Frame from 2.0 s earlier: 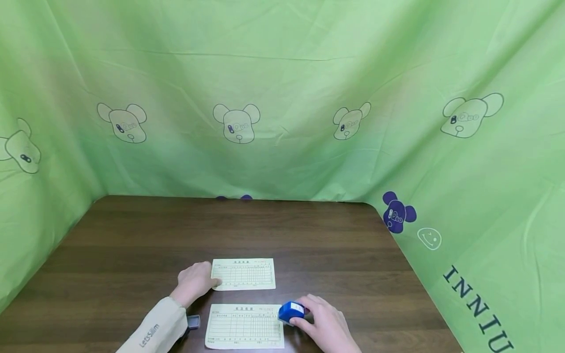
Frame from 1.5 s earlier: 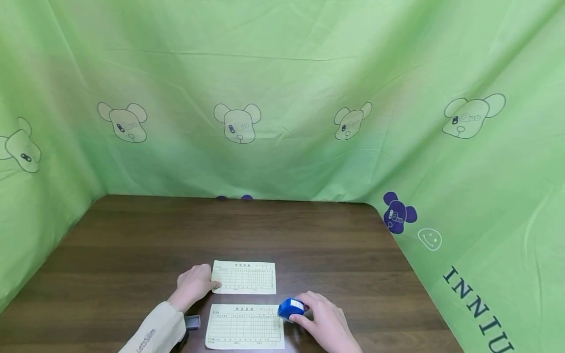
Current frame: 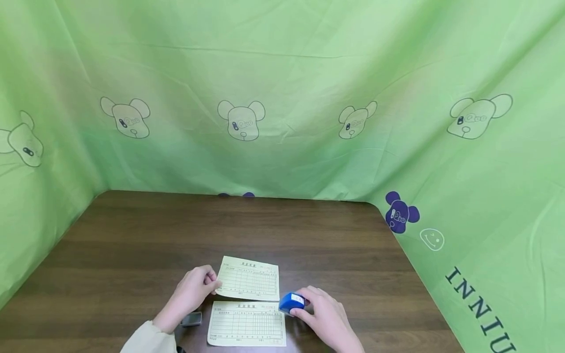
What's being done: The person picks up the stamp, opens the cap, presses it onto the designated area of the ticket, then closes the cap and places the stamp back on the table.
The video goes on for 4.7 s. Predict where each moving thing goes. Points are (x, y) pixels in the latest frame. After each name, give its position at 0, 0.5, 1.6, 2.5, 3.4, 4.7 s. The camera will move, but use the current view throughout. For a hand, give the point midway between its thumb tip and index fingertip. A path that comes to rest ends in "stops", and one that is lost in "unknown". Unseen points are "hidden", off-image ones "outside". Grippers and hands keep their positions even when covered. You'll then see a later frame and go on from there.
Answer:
blue stamp: (291, 303) (292, 301) (284, 312) (283, 313) stops
pale yellow paper ticket: (248, 278) (249, 282) (253, 303) stops
left hand: (233, 284) (233, 288) (238, 308) (243, 306) (247, 309) (246, 310)
right hand: (306, 306) (306, 304) (299, 314) (297, 315) stops

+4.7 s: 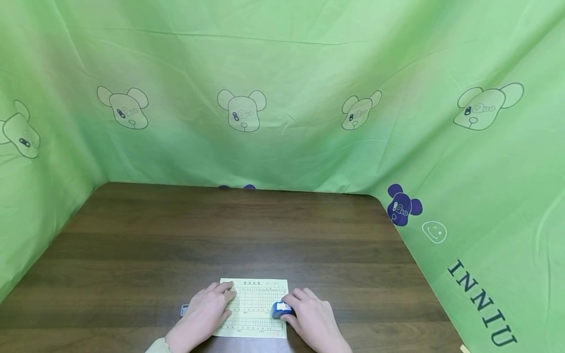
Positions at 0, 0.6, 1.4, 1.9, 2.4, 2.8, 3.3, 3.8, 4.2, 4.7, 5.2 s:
blue stamp: (282, 310) (282, 311) (282, 311) (282, 310) (280, 306) (278, 304) (277, 302) (271, 299) stops
left hand: (247, 302) (247, 303) (248, 303) (248, 303) (247, 303) (243, 300) (227, 297) (210, 310) (205, 314) (202, 315) (206, 311)
right hand: (298, 311) (297, 311) (299, 312) (298, 311) (296, 309) (294, 307) (292, 305) (287, 302) (284, 302) stops

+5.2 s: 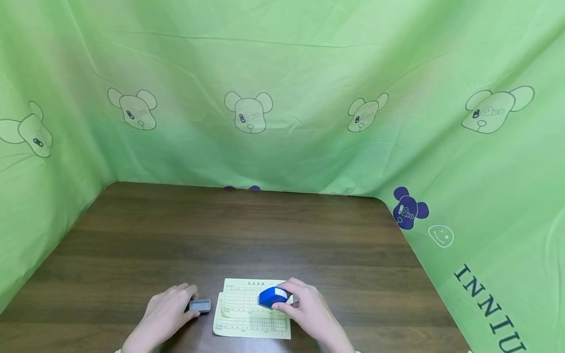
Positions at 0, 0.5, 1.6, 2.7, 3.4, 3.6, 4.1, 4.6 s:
blue stamp: (273, 297) (274, 296) (267, 291) (259, 294) (259, 297) stops
grey stamp cap: (200, 306) (205, 300) (230, 297) (246, 304) stops
left hand: (211, 310) (217, 306) (246, 301) (259, 306) (263, 306) stops
right hand: (285, 300) (286, 300) (281, 293) (272, 296) (271, 300) stops

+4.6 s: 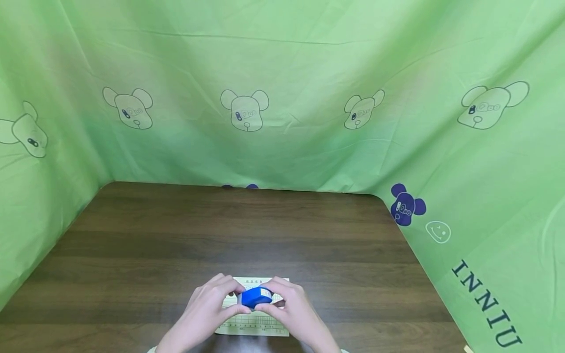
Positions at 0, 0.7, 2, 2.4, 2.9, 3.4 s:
blue stamp: (257, 297) (268, 293) (311, 291) (314, 294) (316, 296) (318, 298)
grey stamp cap: (244, 303) (256, 301) (304, 299) (307, 301) (309, 304) (311, 306)
right hand: (270, 299) (281, 297) (327, 296) (332, 299) (333, 301) (335, 303)

